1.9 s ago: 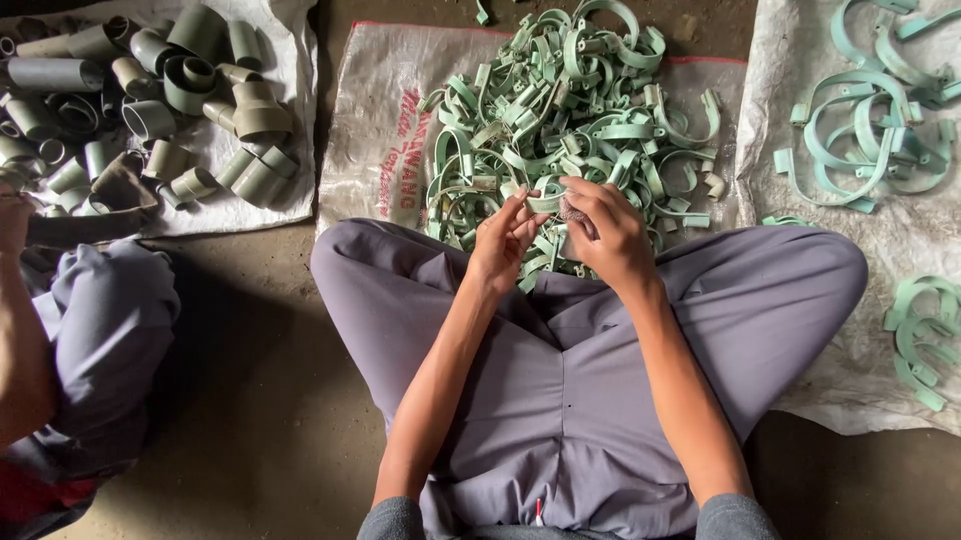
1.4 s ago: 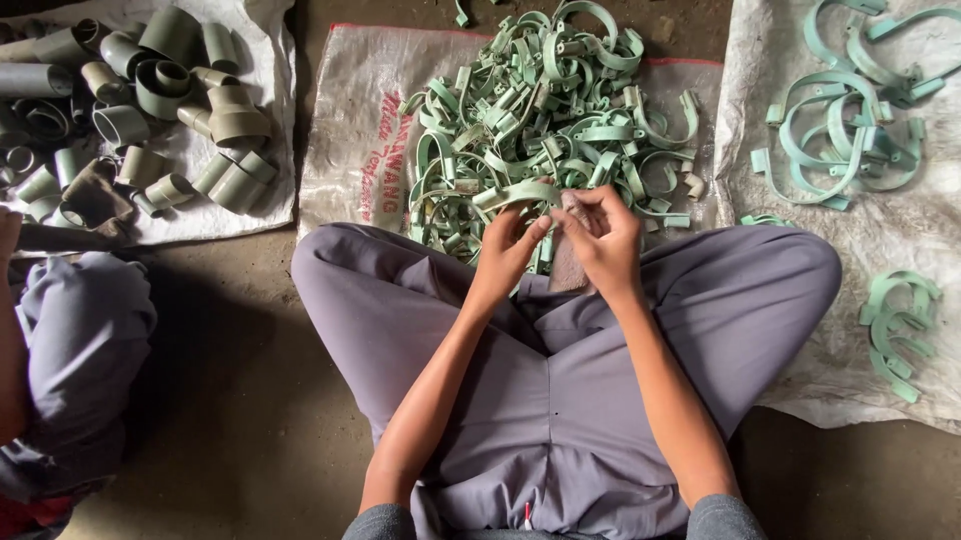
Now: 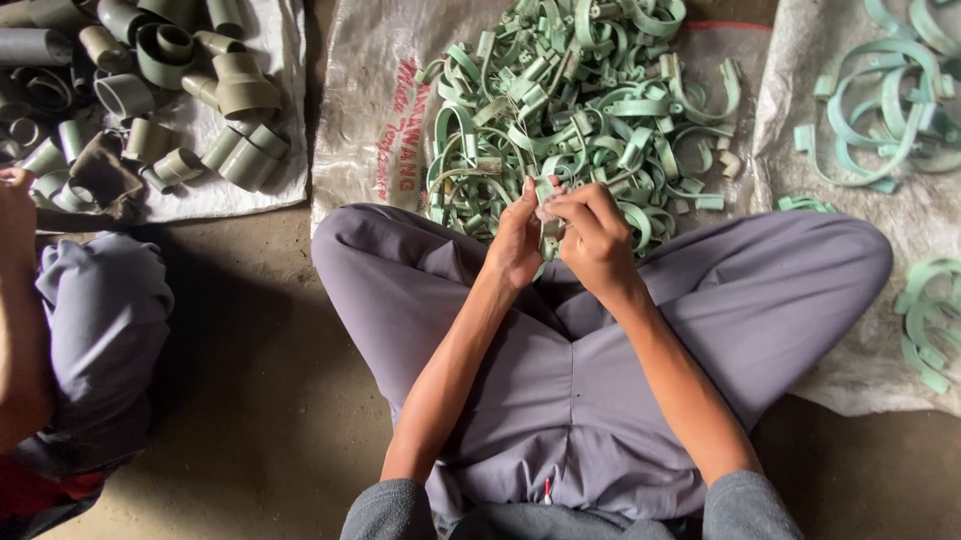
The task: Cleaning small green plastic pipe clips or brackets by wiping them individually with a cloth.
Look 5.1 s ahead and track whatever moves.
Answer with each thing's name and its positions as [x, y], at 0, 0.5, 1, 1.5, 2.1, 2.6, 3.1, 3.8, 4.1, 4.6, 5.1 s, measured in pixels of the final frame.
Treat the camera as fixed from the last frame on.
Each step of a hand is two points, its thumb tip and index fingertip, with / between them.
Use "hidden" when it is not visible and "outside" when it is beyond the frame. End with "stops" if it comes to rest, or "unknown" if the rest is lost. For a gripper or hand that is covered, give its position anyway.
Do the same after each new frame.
green plastic pipe clip: [539, 197] [522, 194] [529, 195] [524, 198] [521, 199] [514, 205] [513, 201] [510, 202] [519, 206] [526, 206] [544, 205]
small pinkish-brown cloth: [551, 212] [532, 240] [542, 241] [548, 233] [542, 243] [552, 220] [539, 237] [550, 211] [554, 215] [581, 212] [577, 257]
left hand: [531, 178]/[559, 178] [500, 179]/[527, 172] [515, 186]/[538, 182] [504, 180]/[524, 174] [501, 182]/[525, 173] [489, 181]/[517, 171] [493, 185]/[515, 175] [489, 181]/[514, 171] [495, 183]/[523, 175] [503, 184]/[536, 181] [534, 190]/[560, 187]
right hand: [575, 196]/[546, 210] [552, 227]/[536, 247] [557, 214]/[539, 232] [566, 225]/[553, 241] [568, 232]/[536, 246] [580, 217]/[559, 232] [550, 232]/[528, 251] [579, 208]/[561, 222] [580, 216]/[560, 229] [604, 204]/[585, 213] [573, 232]/[572, 219]

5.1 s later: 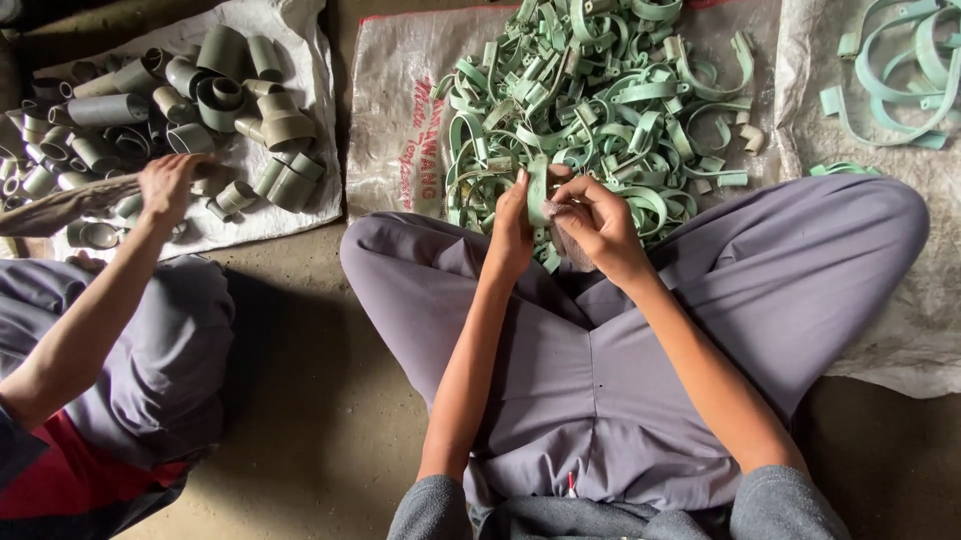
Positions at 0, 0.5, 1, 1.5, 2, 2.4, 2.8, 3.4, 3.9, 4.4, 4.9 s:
green plastic pipe clip: [538, 189] [555, 180] [579, 180] [570, 183] [555, 167] [537, 163] [551, 174] [578, 196] [569, 192] [549, 185] [544, 189]
small pinkish-brown cloth: [568, 233] [586, 226] [605, 224] [604, 229] [589, 192] [572, 187] [602, 214] [610, 223] [607, 189] [580, 184] [569, 197]
left hand: [524, 175]/[552, 171] [529, 171]/[535, 146] [567, 245]/[553, 138] [588, 247]/[541, 131] [572, 213]/[508, 128] [566, 204]/[499, 133] [586, 226]/[503, 138] [611, 245]/[555, 148] [597, 216]/[542, 141] [571, 209]/[529, 147] [557, 199]/[522, 145]
right hand: [561, 209]/[559, 197] [578, 196]/[581, 181] [604, 191]/[608, 173] [608, 194]/[610, 175] [585, 183]/[562, 191] [576, 187]/[557, 188] [601, 189]/[601, 173] [602, 187]/[591, 173] [596, 165]/[593, 155] [587, 186]/[566, 194] [581, 196]/[565, 206]

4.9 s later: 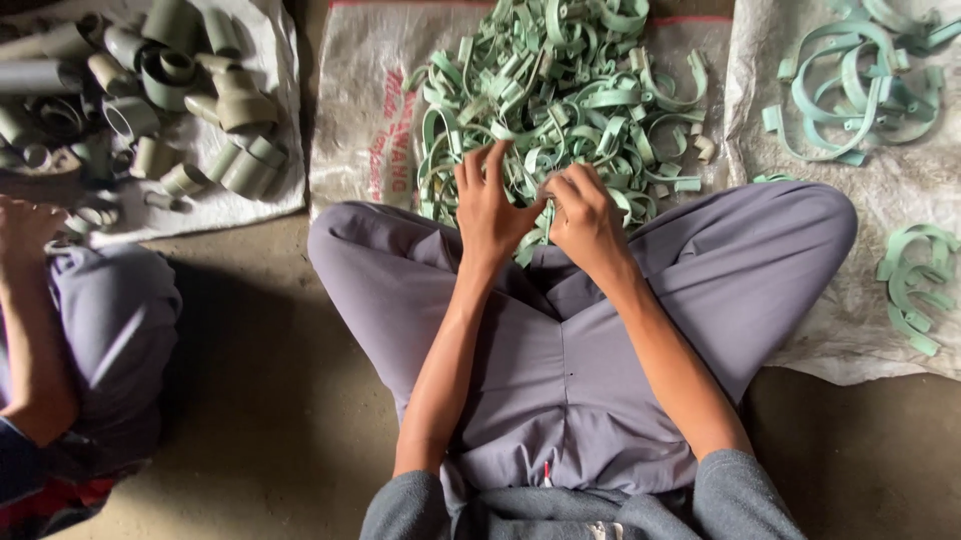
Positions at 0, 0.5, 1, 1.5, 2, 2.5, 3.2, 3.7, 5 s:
green plastic pipe clip: [529, 180] [529, 178] [531, 184] [522, 217] [556, 231] [558, 228] [526, 234] [495, 221] [548, 156]
small pinkish-brown cloth: [553, 189] [548, 200] [552, 193] [591, 201] [573, 189] [579, 193] [637, 183] [590, 211] [578, 246]
left hand: [539, 191]/[511, 135] [537, 200]/[506, 148] [547, 198]/[519, 154] [491, 186]/[517, 148] [544, 201]/[570, 166] [549, 200]/[570, 157] [475, 200]/[535, 148] [482, 166]/[516, 148] [568, 195]/[522, 141]
right hand: [564, 189]/[549, 198] [542, 193]/[544, 198] [547, 186]/[552, 187] [578, 184]/[579, 183] [587, 179]/[567, 197] [586, 179]/[576, 201] [632, 159]/[639, 154] [577, 188]/[579, 180] [571, 180]/[555, 186]

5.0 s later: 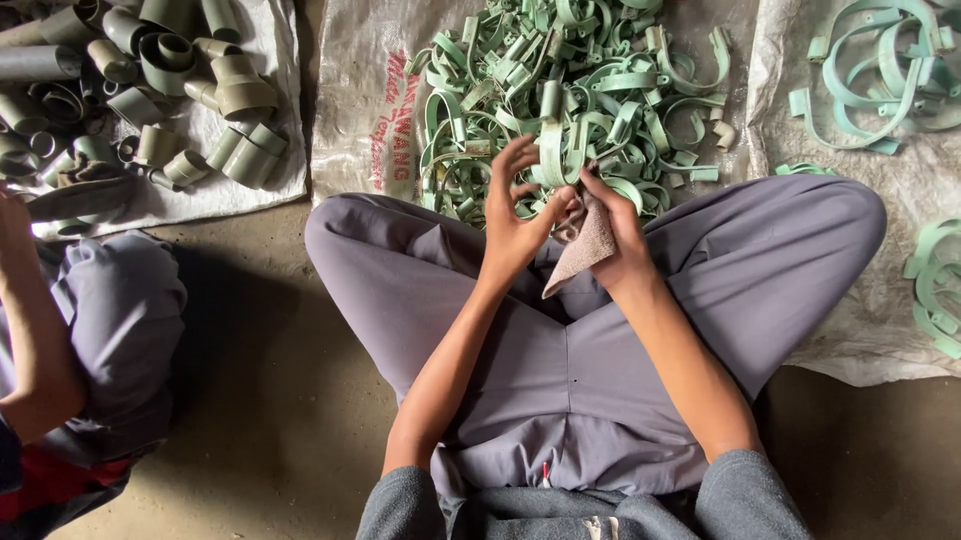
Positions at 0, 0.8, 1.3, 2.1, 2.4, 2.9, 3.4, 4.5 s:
green plastic pipe clip: [551, 150] [511, 120] [559, 162] [552, 168] [551, 176] [574, 190] [571, 191] [606, 178]
small pinkish-brown cloth: [583, 245] [577, 242] [564, 187] [572, 177] [565, 177] [589, 172] [603, 189] [649, 184]
left hand: [571, 192]/[523, 133] [515, 167]/[495, 141] [533, 189]/[550, 155] [543, 187]/[546, 161] [542, 191]/[551, 169] [562, 202]/[569, 180] [558, 202]/[568, 176] [578, 193]/[591, 162]
right hand: [576, 174]/[560, 179] [541, 213]/[539, 193] [562, 180]/[537, 183] [598, 169]/[567, 170] [572, 168]/[558, 186] [606, 160]/[590, 176] [612, 167]/[589, 182] [666, 138]/[677, 136]

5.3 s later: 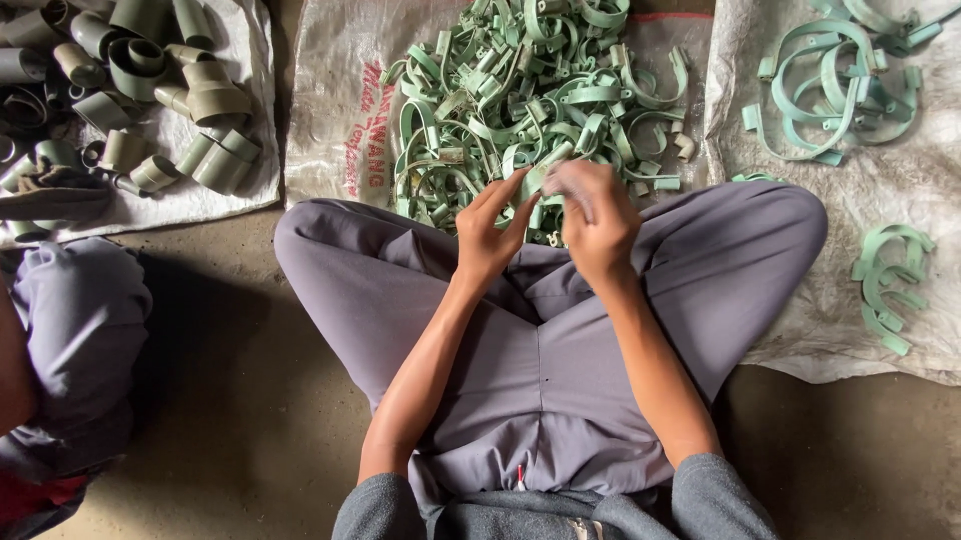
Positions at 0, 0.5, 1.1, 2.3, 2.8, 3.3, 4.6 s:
green plastic pipe clip: [544, 171] [510, 155] [524, 160] [545, 165] [539, 178] [538, 172] [520, 181]
small pinkish-brown cloth: [568, 187] [565, 178] [566, 166] [559, 184] [577, 171] [572, 166] [541, 189]
left hand: [534, 195]/[530, 170] [501, 175]/[496, 155] [519, 184]/[509, 163] [538, 188]/[528, 166] [539, 194]/[527, 167] [531, 190]/[519, 164] [530, 199]/[529, 175]
right hand: [567, 176]/[562, 168] [579, 165]/[547, 168] [588, 154]/[563, 153] [571, 174]/[548, 171] [576, 162]/[572, 154] [566, 157]/[564, 150] [534, 173]/[531, 177]

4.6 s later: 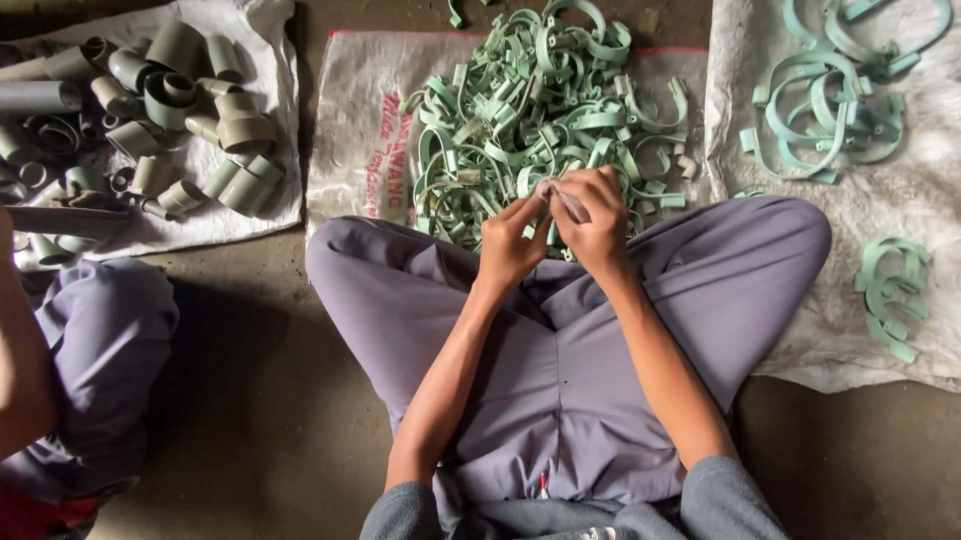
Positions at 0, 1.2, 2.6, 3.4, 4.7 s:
green plastic pipe clip: [541, 195] [486, 156] [490, 154] [565, 204] [536, 191]
small pinkish-brown cloth: [565, 199] [564, 196] [555, 351] [599, 191] [619, 194]
left hand: [550, 212]/[550, 189] [486, 182]/[478, 166] [476, 190]/[473, 159] [531, 206]/[546, 201] [504, 189]/[511, 160]
right hand: [557, 186]/[555, 189] [564, 191]/[551, 181] [526, 361]/[540, 353] [616, 168]/[593, 187] [631, 158]/[639, 140]

